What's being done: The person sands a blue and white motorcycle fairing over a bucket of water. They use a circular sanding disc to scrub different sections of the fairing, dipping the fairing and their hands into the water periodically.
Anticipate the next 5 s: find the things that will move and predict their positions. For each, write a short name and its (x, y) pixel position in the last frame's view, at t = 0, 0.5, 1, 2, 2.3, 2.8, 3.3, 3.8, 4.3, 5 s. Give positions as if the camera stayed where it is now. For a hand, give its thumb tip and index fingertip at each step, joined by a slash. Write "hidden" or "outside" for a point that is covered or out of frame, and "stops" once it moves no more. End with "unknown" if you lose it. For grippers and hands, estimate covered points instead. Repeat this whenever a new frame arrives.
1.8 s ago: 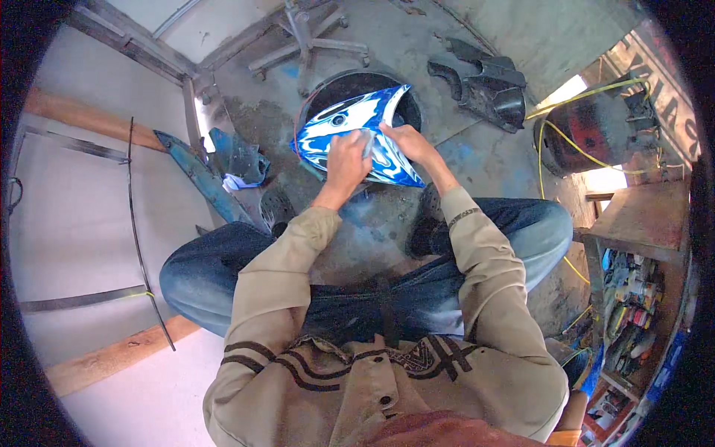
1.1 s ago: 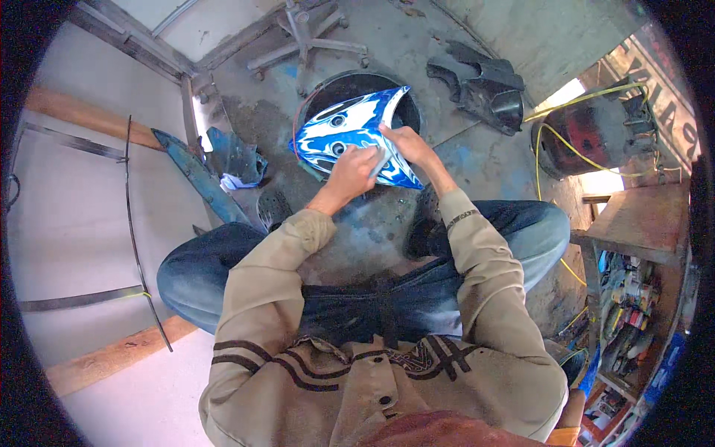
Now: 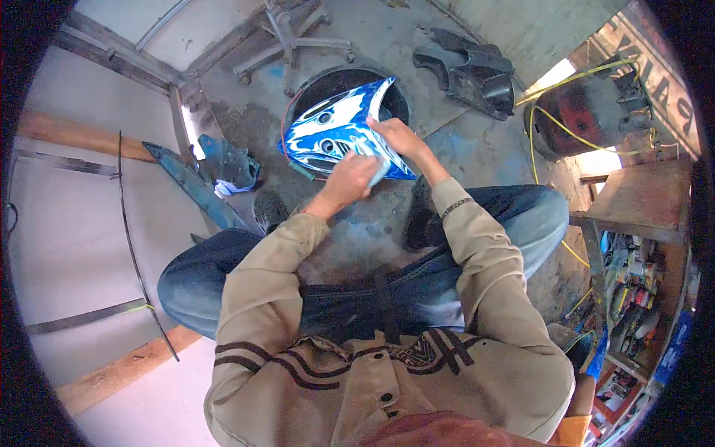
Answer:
circular sanding disc: (380, 169) (369, 153) (370, 156) (379, 172) (382, 173) (374, 159) (376, 163) (369, 155) (385, 171) (372, 157)
left hand: (368, 179)/(381, 156) (362, 167)/(370, 145) (362, 170)/(374, 146) (369, 179)/(382, 158) (373, 182)/(387, 162) (370, 171)/(380, 149) (370, 173)/(380, 151) (365, 168)/(373, 145) (376, 184)/(388, 163) (367, 166)/(376, 148)

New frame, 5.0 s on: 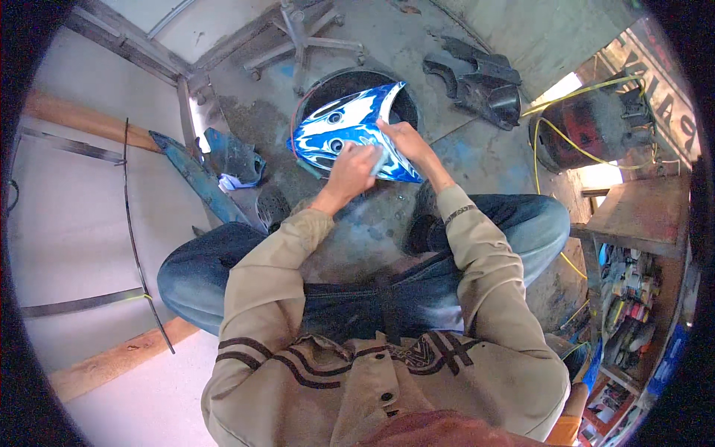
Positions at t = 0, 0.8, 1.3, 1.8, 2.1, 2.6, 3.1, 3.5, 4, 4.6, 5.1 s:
circular sanding disc: (379, 160) (380, 162) (379, 165) (374, 154) (372, 154) (371, 150) (369, 145) (366, 143) (343, 132) (354, 136) (355, 138)
left hand: (374, 169)/(384, 151) (371, 172)/(385, 153) (370, 176)/(386, 156) (371, 166)/(383, 145) (369, 165)/(378, 144) (372, 160)/(378, 141) (369, 152)/(373, 136) (368, 146)/(370, 132) (350, 135)/(349, 124) (358, 137)/(357, 126) (359, 138)/(359, 127)

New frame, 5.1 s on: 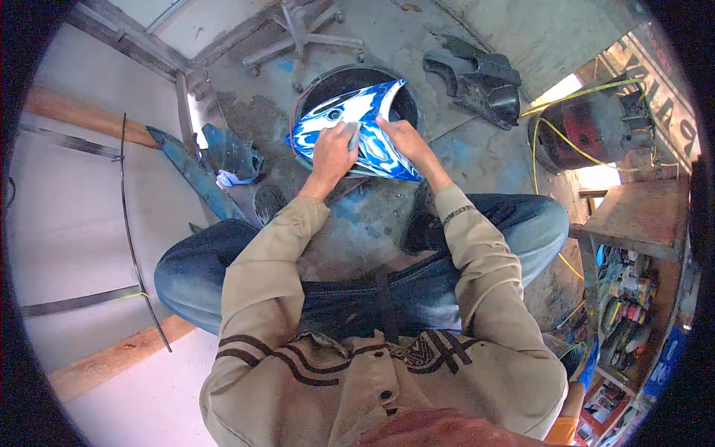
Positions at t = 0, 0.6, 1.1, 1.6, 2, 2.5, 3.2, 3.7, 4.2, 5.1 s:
circular sanding disc: (354, 135) (358, 135) (368, 143) (364, 140) (361, 140) (362, 139) (358, 137) (360, 141) (369, 146) (358, 139)
left hand: (357, 136)/(357, 124) (361, 138)/(360, 125) (371, 147)/(372, 135) (369, 142)/(369, 132) (366, 139)/(365, 131) (367, 139)/(366, 132) (363, 137)/(361, 132) (365, 141)/(363, 137) (372, 147)/(370, 141) (362, 140)/(360, 132)

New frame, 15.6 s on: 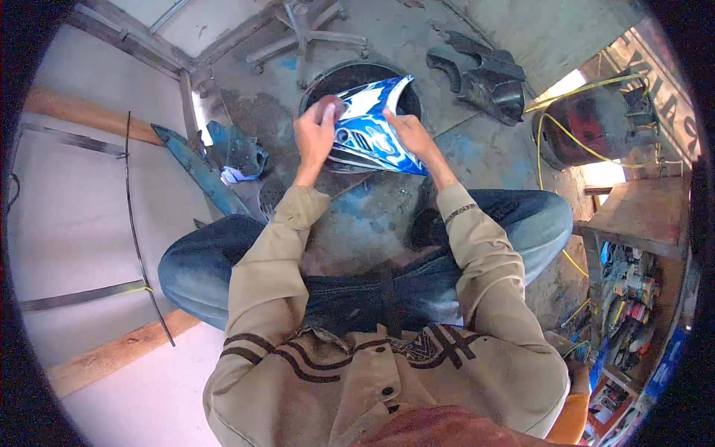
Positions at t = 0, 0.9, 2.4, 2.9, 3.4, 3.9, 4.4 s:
blue and white motorcycle fairing: (364, 123) (388, 113) (369, 118) (366, 115) (359, 122) stops
circular sanding disc: (332, 108) (345, 149) (332, 112) (353, 123) (376, 143) (376, 137) (368, 129)
left hand: (331, 107)/(331, 101) (346, 142)/(342, 141) (333, 114)/(333, 105) (352, 129)/(358, 112) (371, 150)/(381, 140) (368, 148)/(382, 137) (366, 139)/(371, 128)
right hand: (385, 112)/(393, 135) (392, 102)/(405, 123) (390, 106)/(394, 129) (391, 110)/(386, 127) (385, 114)/(379, 124) stops

